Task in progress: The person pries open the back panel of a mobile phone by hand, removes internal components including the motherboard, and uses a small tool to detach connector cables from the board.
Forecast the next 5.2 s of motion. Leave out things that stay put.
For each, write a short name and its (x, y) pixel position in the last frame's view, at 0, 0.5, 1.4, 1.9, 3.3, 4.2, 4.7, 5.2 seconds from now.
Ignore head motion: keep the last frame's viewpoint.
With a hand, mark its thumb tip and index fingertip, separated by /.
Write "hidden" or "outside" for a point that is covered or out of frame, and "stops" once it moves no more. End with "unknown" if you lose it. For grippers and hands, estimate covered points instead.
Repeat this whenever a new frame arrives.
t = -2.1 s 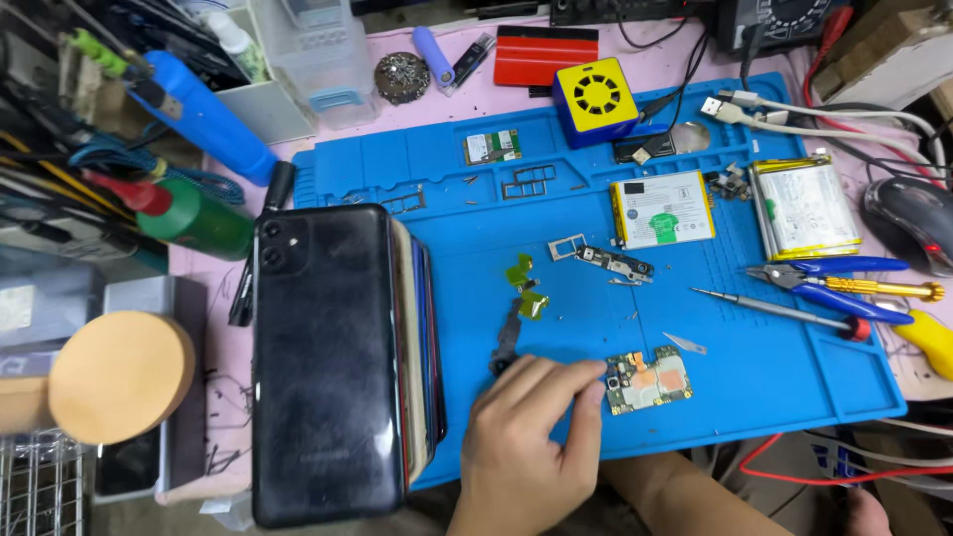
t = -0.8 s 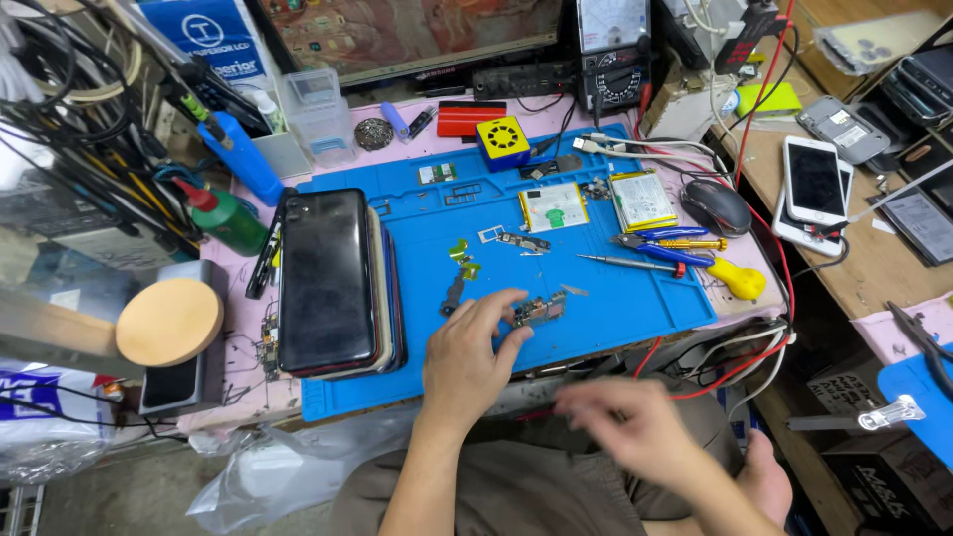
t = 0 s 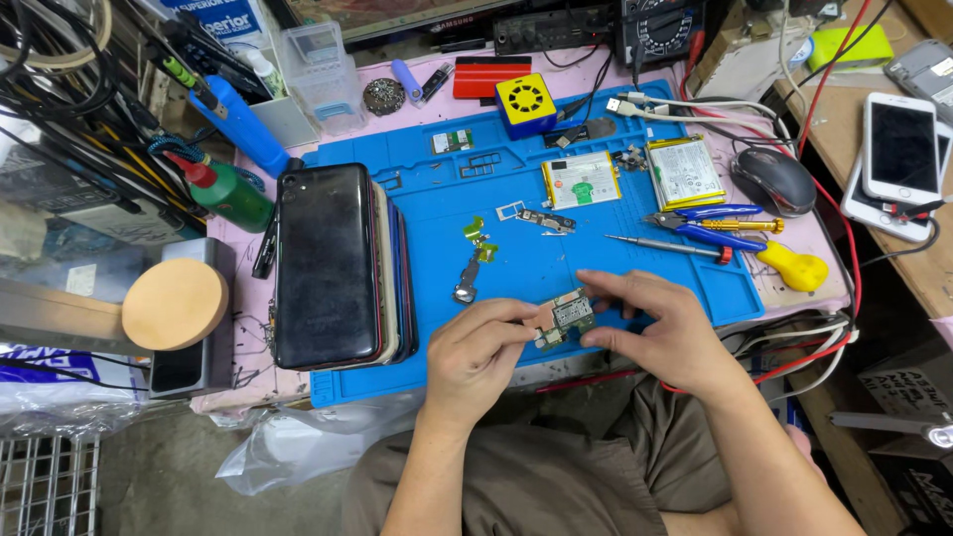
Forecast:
phone motherboard with copper foil: (561, 317) (566, 322) (569, 321) (515, 326) (547, 276) (529, 270) stops
small metal scalpel blade: (591, 280) (591, 280) (591, 280) (591, 280) hidden (569, 268) (568, 269) (561, 275)
left hand: (530, 328)/(528, 328) (532, 331)/(549, 308) (545, 335)/(551, 297) (523, 353)/(501, 294) (557, 301)/(546, 242) (544, 292)/(533, 239) (542, 290)/(536, 240) (541, 291)/(542, 243)
right hand: (587, 346)/(583, 277) (587, 350)/(581, 289) (597, 350)/(590, 294) (613, 316)/(604, 275) (604, 318)/(601, 302) (578, 277)/(579, 266) (579, 278)/(577, 264) (575, 284)/(576, 274)

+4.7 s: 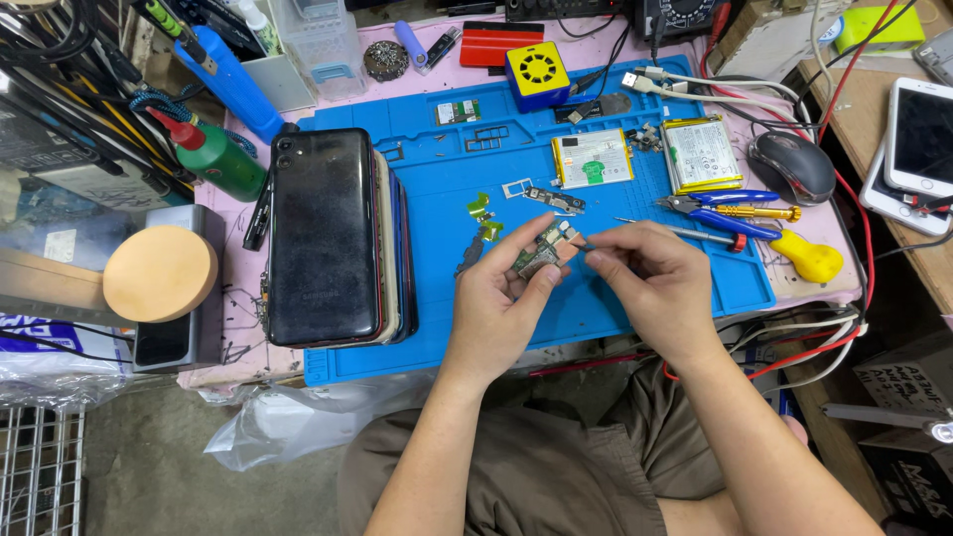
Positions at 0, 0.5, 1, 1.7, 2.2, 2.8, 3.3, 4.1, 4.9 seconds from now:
small metal scalpel blade: (584, 249) (576, 255) (571, 264) (568, 265) (569, 267) (570, 266) (576, 263) hidden (590, 259)
left hand: (557, 269)/(552, 216) (556, 270)/(559, 220) (550, 276)/(541, 228) (552, 273)/(541, 239) (553, 275)/(544, 241) (553, 273)/(544, 242) (551, 275)/(542, 244) (566, 265)/(573, 234) (570, 263)/(563, 250)
right hand: (595, 259)/(594, 244) (590, 265)/(592, 255) (585, 273)/(586, 261) (584, 273)/(582, 260) (585, 275)/(579, 267) (585, 272)/(580, 266) (597, 268)/(586, 263) (592, 267)/(593, 258) outside

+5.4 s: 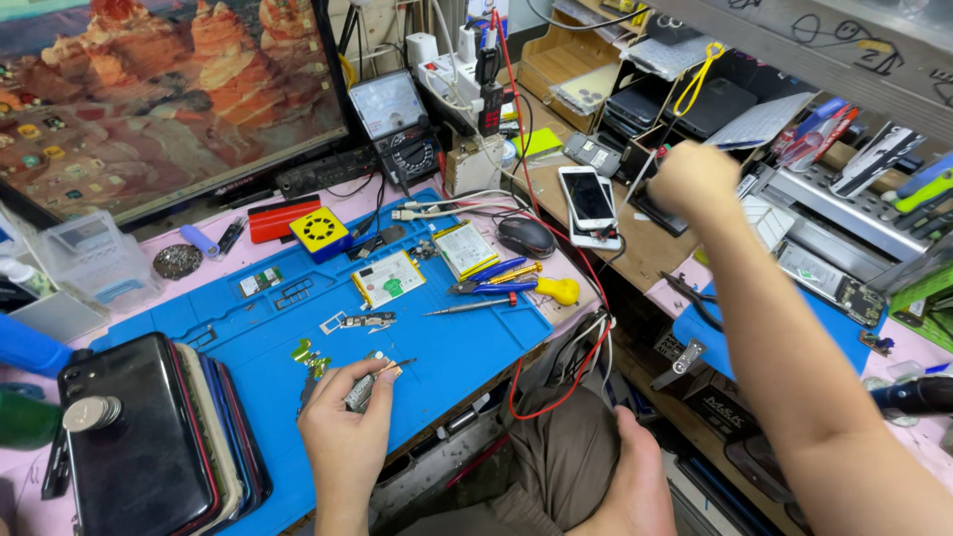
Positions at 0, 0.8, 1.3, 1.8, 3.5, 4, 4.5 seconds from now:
small metal scalpel blade: (405, 362) (400, 365) (400, 365) (393, 368) stops
small plastic packet: hidden (680, 171) (705, 147) (421, 52) hidden hidden hidden
left hand: (388, 371)/(380, 363) (382, 374)/(376, 366) (383, 375)/(377, 366) (377, 377)/(370, 370) (371, 381)/(367, 371) stops
right hand: (666, 180)/(682, 174) (691, 177)/(693, 176) (719, 145)/(718, 140) (437, 36)/(432, 21) outside unknown

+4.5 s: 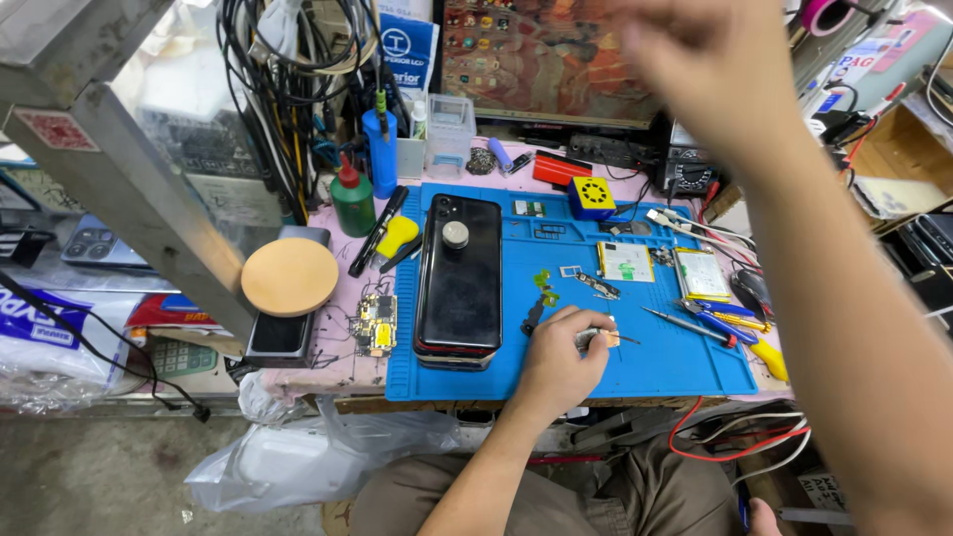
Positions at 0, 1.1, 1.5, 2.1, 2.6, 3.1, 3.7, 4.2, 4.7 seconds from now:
phone motherboard with copper foil: (597, 337) (600, 335) (610, 329) (612, 321) (617, 319) (618, 319) (612, 319) stops
small metal scalpel blade: (630, 341) (623, 334) (623, 333) (622, 331) stops
left hand: (606, 336)/(612, 327) (606, 334)/(616, 321) (613, 332)/(624, 320) (614, 328)/(624, 310) (618, 332)/(625, 309) (621, 336)/(632, 307) (617, 337)/(623, 307) stops

